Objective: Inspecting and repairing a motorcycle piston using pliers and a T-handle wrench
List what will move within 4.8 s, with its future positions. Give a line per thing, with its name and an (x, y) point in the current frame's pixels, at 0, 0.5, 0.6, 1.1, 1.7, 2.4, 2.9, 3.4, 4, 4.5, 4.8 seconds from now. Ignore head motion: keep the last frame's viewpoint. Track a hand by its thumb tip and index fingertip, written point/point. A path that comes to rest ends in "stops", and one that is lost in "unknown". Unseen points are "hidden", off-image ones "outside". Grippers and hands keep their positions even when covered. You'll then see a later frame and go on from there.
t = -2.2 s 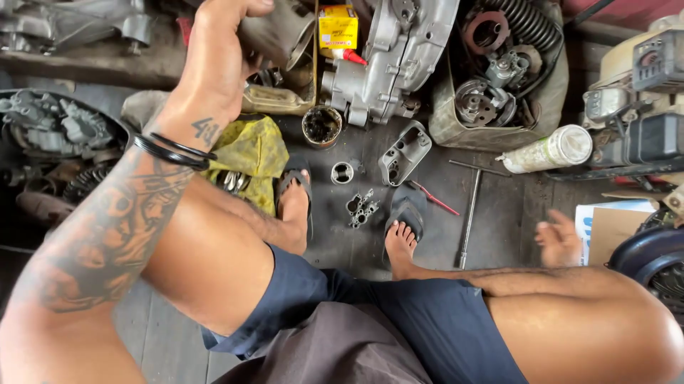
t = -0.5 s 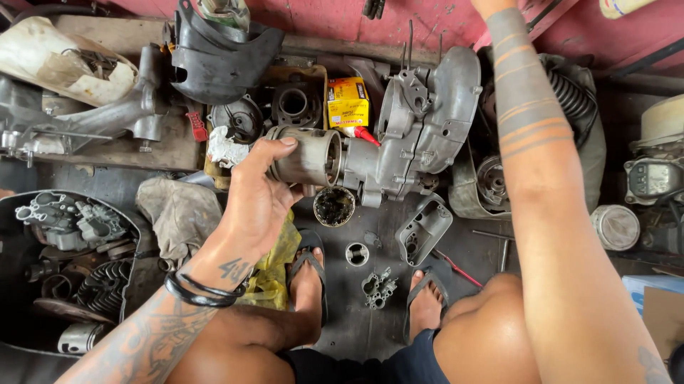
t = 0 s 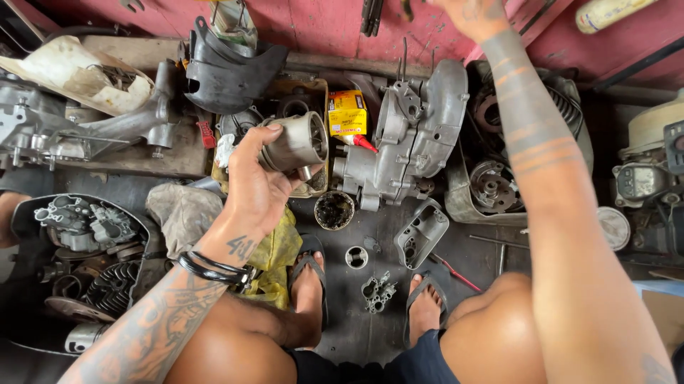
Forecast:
silver metal piston: (294, 143) (361, 143) (372, 149) (389, 162) (429, 187) (445, 232) (438, 247) (429, 267) (422, 271) (325, 276) (404, 323)
yellow and black needle-nose pliers: (407, 9) (519, 207) (508, 226) (481, 297) (478, 279) (482, 311) (473, 294) (479, 294) (477, 306) (546, 277) (494, 328)
left hand: (274, 131)/(292, 126) (322, 135)/(365, 126) (332, 142)/(380, 133) (348, 155)/(398, 140) (378, 181)/(424, 162) (432, 265)/(441, 187) (457, 291)/(453, 216) (447, 291)/(439, 233) (436, 296)/(429, 238) (361, 280)/(336, 245) (406, 329)/(426, 296)
right hand: (434, 5)/outside (526, 271)/(537, 259) (528, 292)/(514, 260) (496, 351)/(498, 344) (491, 328)/(493, 327) (474, 356)/(462, 342) (470, 329)/(456, 315) (485, 314)/(481, 292) (488, 324)/(493, 305) (528, 319)/(508, 286) (510, 377)/(457, 337)

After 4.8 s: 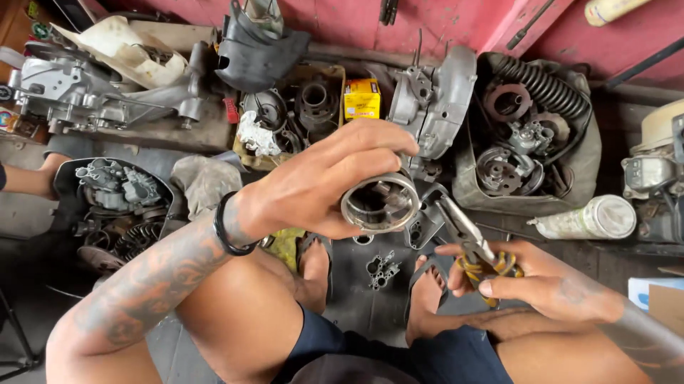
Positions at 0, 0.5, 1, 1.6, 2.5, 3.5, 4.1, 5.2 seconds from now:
silver metal piston: (381, 199) (397, 221) (389, 214) (389, 215) (390, 231) (382, 141) (378, 113) (375, 155)
yellow and black needle-nose pliers: (477, 247) (464, 267) (459, 279) (455, 272) (464, 289) (545, 200) (490, 163) (481, 159)
left hand: (386, 216)/(397, 163) (400, 251)/(420, 203) (386, 269)/(426, 192) (409, 238)/(420, 196) (397, 253)/(422, 212) (349, 103)/(398, 112) (339, 86)/(384, 83) (335, 135)/(380, 115)
right hand: (489, 290)/(442, 259) (483, 301)/(448, 295) (460, 316)/(442, 305) (449, 303)/(438, 295) (465, 327)/(449, 323) (535, 263)/(524, 170) (487, 219)/(488, 146) (460, 208)/(498, 155)

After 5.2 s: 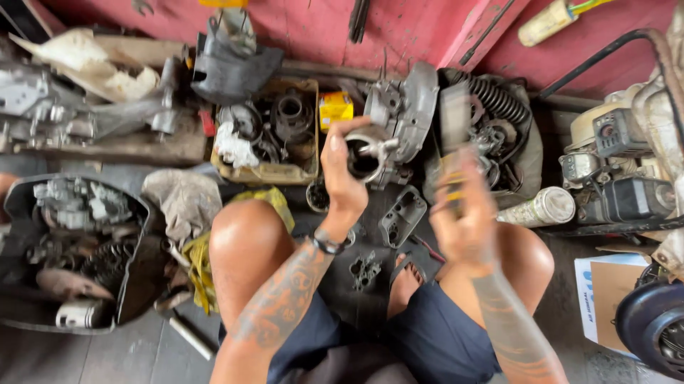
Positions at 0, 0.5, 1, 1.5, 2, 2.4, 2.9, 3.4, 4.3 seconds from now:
silver metal piston: (366, 154) (374, 154) (383, 170) (364, 165) (374, 168) (392, 164) (396, 164) (395, 172) (374, 169)
yellow and black needle-nose pliers: (455, 155) (527, 160) (429, 161) (537, 161) (415, 183) (421, 166) (429, 174) (428, 175) (526, 176)
left hand: (329, 137)/(367, 118) (339, 138)/(379, 119) (351, 145)/(389, 128) (349, 149)/(376, 125) (359, 149)/(387, 124) (367, 151)/(407, 131) (368, 155)/(411, 134) (361, 155)/(404, 137) (342, 150)/(390, 129)
right hand: (440, 200)/(471, 150) (460, 202)/(520, 146) (429, 209)/(442, 155) (450, 203)/(471, 163) (415, 223)/(431, 162) (411, 222)/(432, 159) (428, 213)/(445, 161) (428, 217)/(446, 156) (454, 205)/(496, 160)

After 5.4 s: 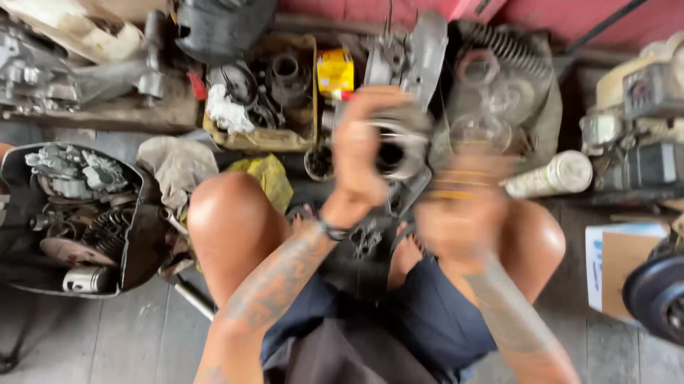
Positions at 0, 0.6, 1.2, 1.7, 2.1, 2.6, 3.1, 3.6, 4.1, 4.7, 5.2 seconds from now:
silver metal piston: (398, 144) (366, 153) (385, 132) (402, 134) (394, 148) (368, 124) (347, 123) (337, 128) (352, 126) (370, 171) (370, 148)
yellow and black needle-nose pliers: (465, 160) (519, 147) (454, 135) (435, 140) (424, 151) (523, 153) (490, 157) (478, 157) (430, 202) (424, 225) (424, 220)
left hand: (341, 128)/(385, 102) (338, 137)/(392, 108) (338, 133)/(394, 105) (351, 127)/(405, 97) (367, 128)/(418, 106) (336, 110)/(362, 93) (323, 115)/(351, 102) (327, 118)/(338, 103) (354, 146)/(350, 99) (387, 215)/(374, 138) (383, 181)/(370, 124)
right hand: (489, 185)/(498, 145) (431, 197)/(477, 132) (430, 201)/(467, 135) (430, 195)/(439, 155) (414, 210)/(443, 144) (492, 191)/(520, 142) (472, 203)/(489, 134) (474, 210)/(475, 136) (450, 252)/(428, 190) (439, 266)/(411, 207) (453, 257)/(406, 210)

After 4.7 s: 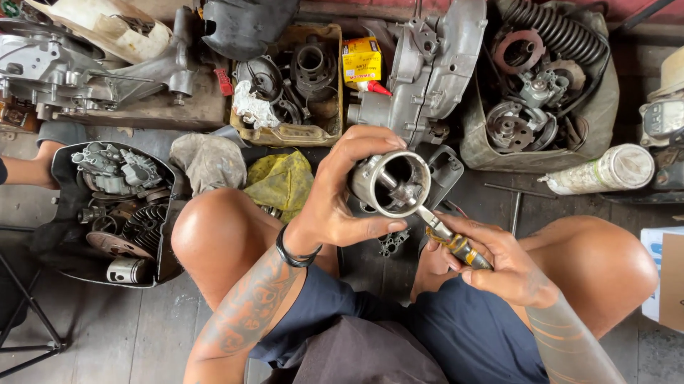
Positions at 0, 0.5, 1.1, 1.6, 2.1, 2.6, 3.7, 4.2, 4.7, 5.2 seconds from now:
silver metal piston: (391, 182) (394, 155) (359, 127) (364, 139) (364, 141) (378, 152) (400, 181) (398, 182) (355, 148) (337, 162)
yellow and black needle-nose pliers: (449, 237) (445, 236) (458, 234) (488, 216) (482, 208) (552, 175) (554, 174) (554, 177) (542, 217) (535, 241)
left hand: (407, 230)/(398, 148) (405, 192)/(396, 130) (354, 117)/(360, 101) (344, 125)/(365, 111) (337, 130)/(375, 119) (358, 156)/(382, 121) (404, 200)/(395, 172) (399, 196)/(400, 187) (362, 184)/(335, 115) (316, 158)/(345, 140)
right hand: (463, 281)/(436, 217) (478, 277)/(430, 220) (483, 280)/(451, 217) (525, 272)/(485, 194) (520, 276)/(483, 186) (548, 272)/(580, 161) (565, 267)/(572, 161) (569, 270)/(572, 164) outside (516, 212)/(524, 192)

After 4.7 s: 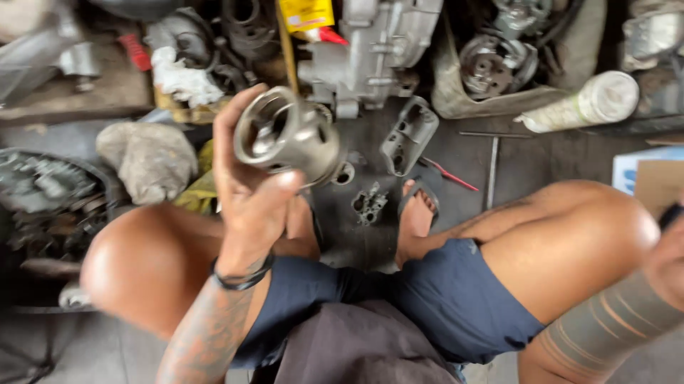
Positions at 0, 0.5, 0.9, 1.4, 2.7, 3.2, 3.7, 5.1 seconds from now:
silver metal piston: (286, 135) (276, 149) (291, 146) (299, 151) (268, 120) (284, 138) (296, 147) (304, 162)
yellow and black needle-nose pliers: (516, 168) (510, 189) (462, 160) stops
metal T-handle wrench: (492, 171) (492, 171) (492, 171) (514, 139) hidden hidden hidden hidden
left hand: (303, 179)/(254, 95) (248, 150)/(282, 118) (266, 145)/(298, 111) (271, 156)/(309, 110) (302, 163)/(232, 90) (323, 167)/(257, 108) (330, 168)/(278, 125) (271, 166)/(299, 91)
right hand: (667, 225)/(659, 199) (489, 163)/(496, 141) (476, 183)/(478, 146) (518, 264)/(534, 247) (472, 238)/(483, 194) (482, 243)/(498, 199) (473, 248)/(484, 207) (487, 259)/(498, 211)

